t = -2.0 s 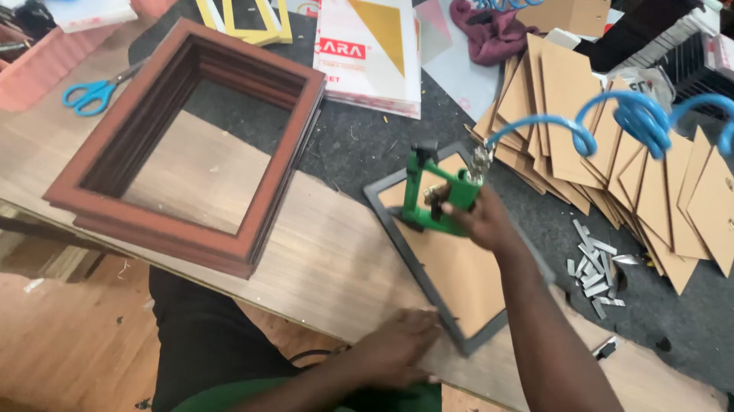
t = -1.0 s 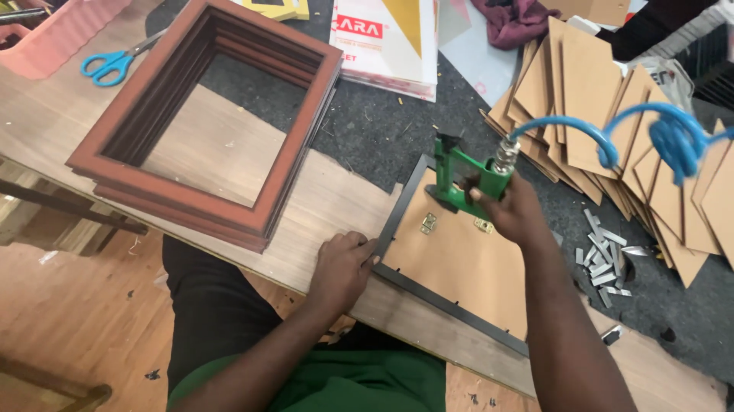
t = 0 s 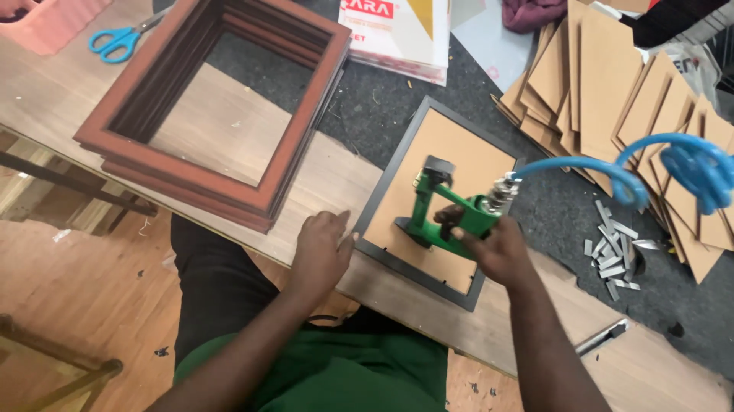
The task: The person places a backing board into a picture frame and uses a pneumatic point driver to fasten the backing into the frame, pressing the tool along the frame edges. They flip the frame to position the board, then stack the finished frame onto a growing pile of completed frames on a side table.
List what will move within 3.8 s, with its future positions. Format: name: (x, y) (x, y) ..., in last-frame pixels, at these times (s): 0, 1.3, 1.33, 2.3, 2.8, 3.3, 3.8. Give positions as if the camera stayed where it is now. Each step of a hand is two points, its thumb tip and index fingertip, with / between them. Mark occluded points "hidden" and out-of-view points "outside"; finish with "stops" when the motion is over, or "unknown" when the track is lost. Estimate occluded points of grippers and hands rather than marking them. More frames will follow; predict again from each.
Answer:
green pneumatic point driver: (453, 212) (454, 122) (452, 132) (454, 207) (484, 173) (623, 238) (618, 233)
black picture frame with backing: (442, 204) (468, 204) (469, 211) (458, 258) (456, 256) (469, 238) (474, 244)
left hand: (352, 240)/(356, 222) (419, 311)/(420, 292) (425, 321)/(427, 300) (360, 235)/(367, 222) (361, 234)/(367, 222) (370, 258)/(374, 233) (411, 250)/(417, 214)
right hand: (454, 233)/(450, 214) (459, 134)/(464, 114) (458, 146)/(461, 127) (453, 225)/(459, 208) (481, 189)/(494, 172) (645, 233)/(631, 233) (552, 279)/(572, 269)

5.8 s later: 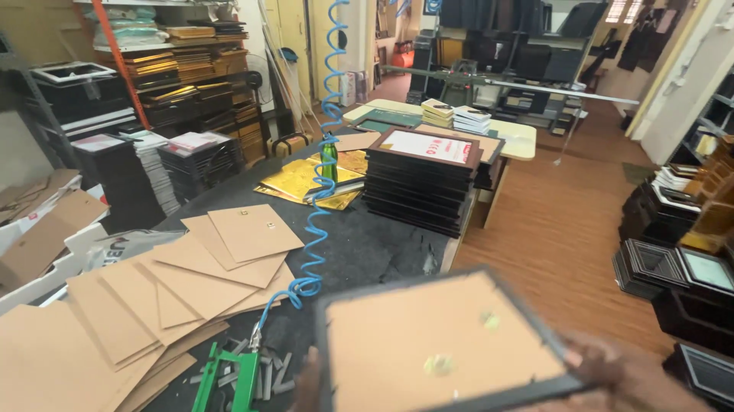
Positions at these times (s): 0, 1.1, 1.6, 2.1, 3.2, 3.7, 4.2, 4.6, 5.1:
black picture frame with backing: (442, 343) (437, 139) hidden hidden hidden hidden hidden hidden hidden
right hand: (603, 390)/(573, 371) (495, 138)/(498, 136) (420, 339)/(412, 334) (356, 354)/(359, 367) outside outside outside outside outside

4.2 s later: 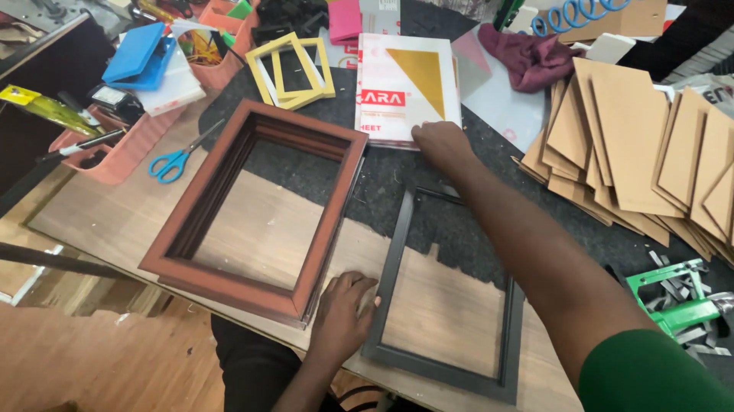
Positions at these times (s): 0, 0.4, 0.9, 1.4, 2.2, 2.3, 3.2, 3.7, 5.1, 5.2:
brown picture frame with black back: (447, 292) (448, 294) (444, 289) (441, 309) (443, 291) (443, 294) (439, 293) (446, 292) stops
white acrylic sheet with red logo: (407, 89) (407, 91) (472, 60) (431, 267) (446, 292) (448, 293) (443, 290) (443, 290) hidden hidden
right hand: (425, 140)/(424, 139) (426, 135)/(417, 127) (494, 134)/(501, 115) (497, 289)/(495, 267) (495, 349)/(502, 323) (496, 349)/(503, 322) (501, 342)/(514, 314) (615, 217)/(631, 196) (491, 354)/(505, 320) (519, 345)/(527, 323)

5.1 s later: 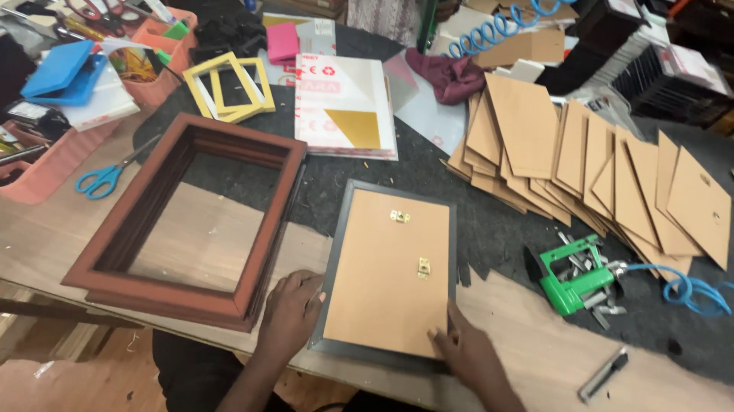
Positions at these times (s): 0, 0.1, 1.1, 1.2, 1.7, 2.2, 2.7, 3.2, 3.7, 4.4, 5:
green pneumatic point driver: (573, 276) (573, 276) (551, 313) (493, 312) (402, 307) (429, 244) (444, 199) (422, 277) (411, 279) (407, 275) (407, 298)
brown picture frame with black back: (388, 272) (387, 272) (421, 296) (423, 300) (429, 301) (428, 305) (425, 300) (446, 299) (448, 305) (433, 277) (419, 295)
tan backing board with brass hangers: (389, 272) (389, 269) (421, 297) (423, 302) (428, 302) (428, 306) (425, 301) (445, 300) (447, 306) (433, 278) (418, 297)
left hand: (317, 299)/(324, 275) (319, 299)/(325, 278) (349, 331)/(345, 294) (351, 331)/(348, 294) (354, 336)/(352, 298) (352, 330)/(352, 294) (353, 330)/(352, 293) outside/(440, 382) (359, 319)/(357, 298) (418, 405)/(415, 388) (345, 347)/(339, 322)
right hand: (436, 329)/(446, 298) (461, 318)/(467, 299) (543, 336)/(551, 309) (495, 336)/(499, 309) (405, 333)/(406, 312) (430, 265)/(434, 245) (446, 216)/(453, 196) (431, 300)/(427, 274) (416, 301)/(419, 278) (417, 295)/(412, 276) (416, 322)/(412, 300)

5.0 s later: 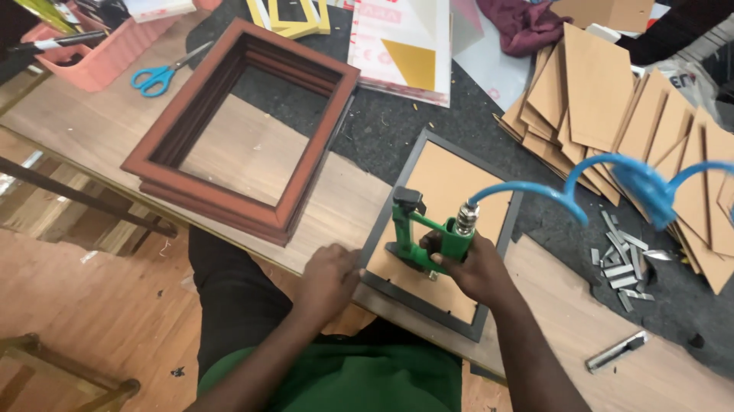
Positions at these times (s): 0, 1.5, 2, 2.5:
green pneumatic point driver: (428, 235) (453, 245) (429, 231) (468, 181)
brown picture frame with black back: (439, 235) (460, 266) stops
tan backing board with brass hangers: (439, 235) (460, 266) stops
left hand: (360, 271)/(357, 247) (452, 376)/(457, 358) (368, 264)/(373, 249) (368, 263)/(370, 249)
right hand: (432, 259)/(431, 239) (456, 265)/(455, 245) (434, 258)/(440, 237) (466, 202)/(478, 183)

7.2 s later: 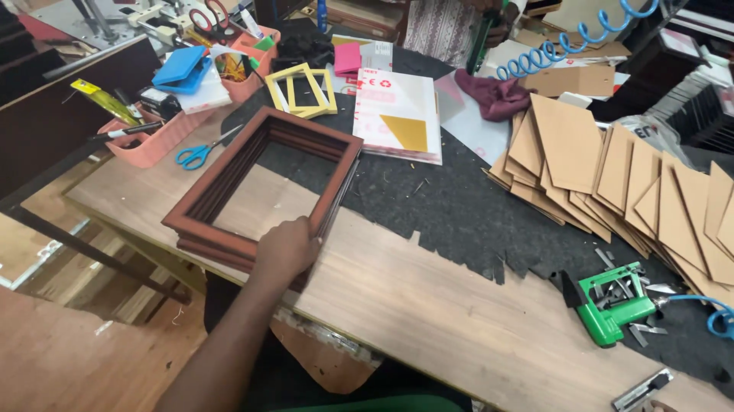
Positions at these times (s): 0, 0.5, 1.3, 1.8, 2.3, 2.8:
brown picture frame with black back: (266, 183) (445, 145) (432, 290) (436, 268) (437, 266) (442, 275)
white acrylic sheet with red logo: (397, 113) (397, 113) (397, 113) (391, 95) (390, 97) (388, 87)
left hand: (320, 243)/(304, 233) (323, 224)/(346, 228) (366, 307)/(360, 308) (371, 312)/(367, 306) (371, 311)/(363, 309) (372, 320)/(364, 314)

